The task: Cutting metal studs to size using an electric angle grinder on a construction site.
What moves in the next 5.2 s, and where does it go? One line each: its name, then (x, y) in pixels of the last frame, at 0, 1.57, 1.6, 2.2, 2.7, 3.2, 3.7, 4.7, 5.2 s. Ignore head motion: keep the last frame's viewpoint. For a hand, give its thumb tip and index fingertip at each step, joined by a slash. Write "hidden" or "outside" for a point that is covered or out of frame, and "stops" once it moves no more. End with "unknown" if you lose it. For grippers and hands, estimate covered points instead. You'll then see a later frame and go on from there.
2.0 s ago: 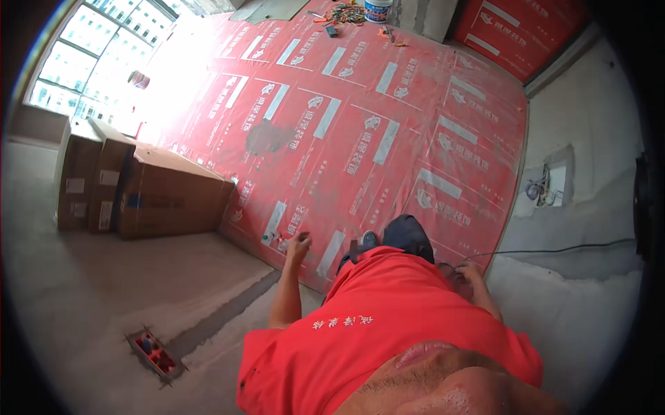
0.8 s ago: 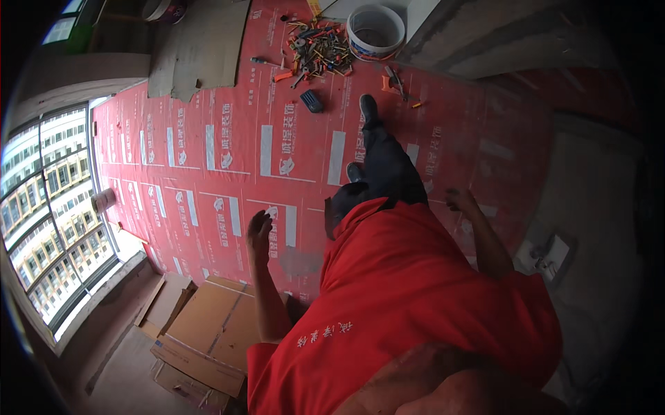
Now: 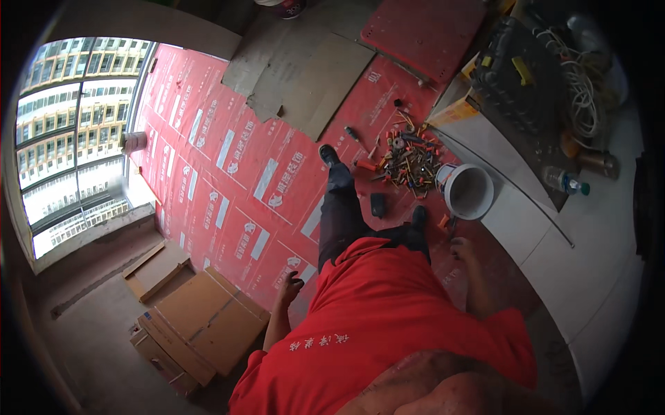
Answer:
large dark cutting disc: hidden hidden hidden hidden hidden outside (244, 6) (218, 280) (280, 362)
left hand: (303, 280)/(298, 271) (258, 3)/(260, 4) (259, 3)/(261, 4) outside outside outside (238, 8)/(242, 6) (342, 332)/(345, 330) (367, 378)/(370, 377)
right hand: (453, 249)/(452, 243) outside outside outside outside outside (227, 17)/(246, 14) (218, 293)/(223, 283) (277, 366)/(279, 364)

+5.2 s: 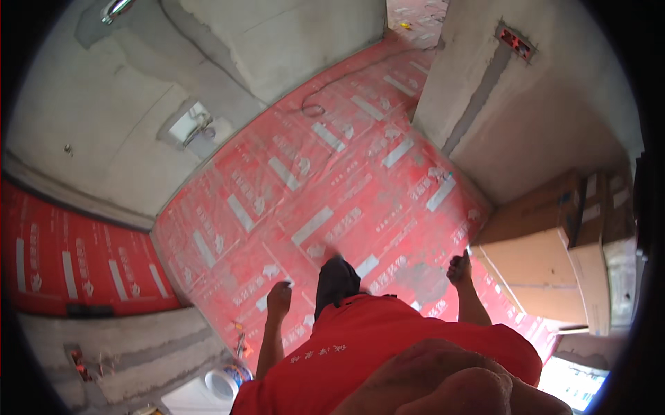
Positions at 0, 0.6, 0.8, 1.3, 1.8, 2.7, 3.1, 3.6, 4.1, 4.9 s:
large dark cutting disc: (457, 267) (424, 115) (415, 86) (428, 50) (449, 31) (458, 15) outside outside outside outside
left hand: (288, 289)/(287, 284) (320, 65)/(320, 64) (332, 52)/(332, 52) (345, 41)/(342, 44) (394, 3)/(392, 4) outside outside outside stops
right hand: (466, 250)/(459, 262) (424, 104)/(420, 108) (418, 79)/(414, 83) (432, 46)/(429, 49) (454, 30)/(450, 31) (460, 13)/(460, 16) outside outside outside outside

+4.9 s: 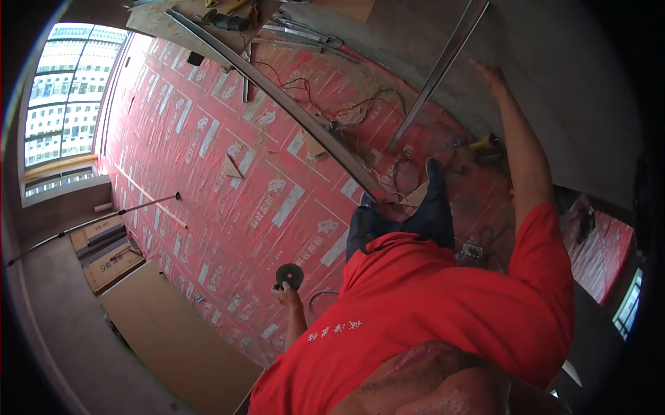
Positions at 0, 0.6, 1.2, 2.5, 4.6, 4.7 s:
large dark cutting disc: (289, 276) (357, 288) (351, 201) (186, 48) (181, 8) (181, 8)
green cordless angle grinder: (228, 21) (228, 21) (228, 21) (228, 21) (378, 113) (388, 114)
small worn cutting disc: hidden hidden hidden (191, 15) (313, 137) (326, 143)
silver metal stud: (442, 67) (526, 92) (542, 179) hidden (526, 155) (526, 155)
left hand: (284, 282)/(278, 284) (329, 307)/(321, 309) (309, 231)/(300, 233) (226, 79)/(224, 86) (330, 116)/(330, 118) (336, 117)/(330, 120)
right hand: (470, 59)/(477, 65) (533, 92)/(531, 90) (559, 183)/(561, 176) (221, 80)/(231, 81) (242, 102)/(232, 114) (277, 132)/(265, 145)

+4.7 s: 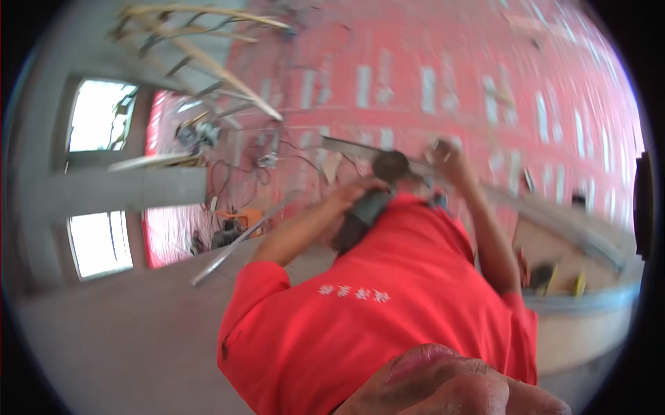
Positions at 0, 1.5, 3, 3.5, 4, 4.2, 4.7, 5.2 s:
green cordless angle grinder: (363, 213) (372, 213) (385, 206) stops
small worn cutting disc: (391, 166) (408, 171) (428, 169) (428, 169) (429, 170) stops
left hand: (383, 189)/(393, 186) (396, 194)/(408, 189) (408, 190)/(418, 180) stops
right hand: (441, 159)/(450, 143) (397, 180)/(393, 162) (424, 173)/(427, 154) (426, 177)/(426, 158) (430, 178)/(430, 160) (432, 179)/(425, 163) (428, 176)/(425, 164) (462, 162)/(452, 161)

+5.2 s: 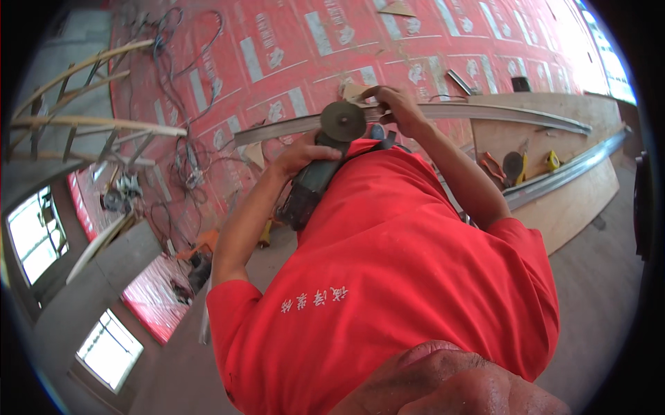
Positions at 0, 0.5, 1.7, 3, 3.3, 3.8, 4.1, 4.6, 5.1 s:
large dark cutting disc: (512, 165) (512, 165) (382, 87) (313, 111) (312, 112) (313, 118) (313, 121) (321, 121) (319, 121)
green cordless angle grinder: (316, 176) (325, 153) (322, 164) (304, 175) (304, 175) (310, 178) stops
left hand: (339, 156)/(345, 137) (344, 142)/(351, 130) (341, 139)/(345, 127) (322, 145)/(324, 122) (324, 144)/(325, 121) (330, 150)/(331, 126) stops
right hand: (378, 93)/(367, 97) (417, 93)/(402, 104) (397, 89)/(392, 96) (409, 151)/(398, 145) (409, 160)/(400, 152) (340, 118)/(328, 104) (337, 120)/(323, 107) (331, 117)/(338, 103) (345, 116)/(331, 106)

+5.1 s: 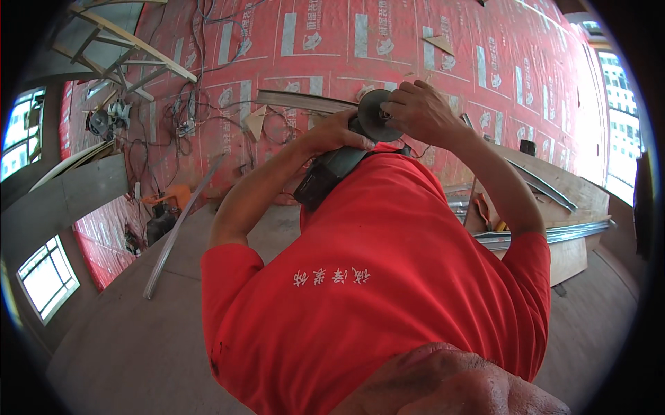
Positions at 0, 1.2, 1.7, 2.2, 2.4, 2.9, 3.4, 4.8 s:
large dark cutting disc: (381, 115) (383, 117) (384, 110) (364, 128) (362, 123) (361, 125) (360, 126) (564, 154)
green cordless angle grinder: (336, 165) (337, 162) (339, 158) (331, 161) (331, 156) (328, 155) (327, 154) (527, 157)
left hand: (370, 149)/(374, 124) (372, 148)/(378, 126) (371, 146)/(376, 125) (361, 147)/(374, 131) (358, 141)/(369, 130) (352, 140)/(365, 127) (351, 140)/(360, 126) (508, 173)/(513, 147)
right hand: (393, 121)/(385, 108) (396, 124)/(392, 111) (389, 119)/(394, 104) (363, 143)/(350, 117) (361, 131)/(357, 107) (361, 142)/(350, 115) (360, 141)/(370, 107) (538, 151)/(528, 140)

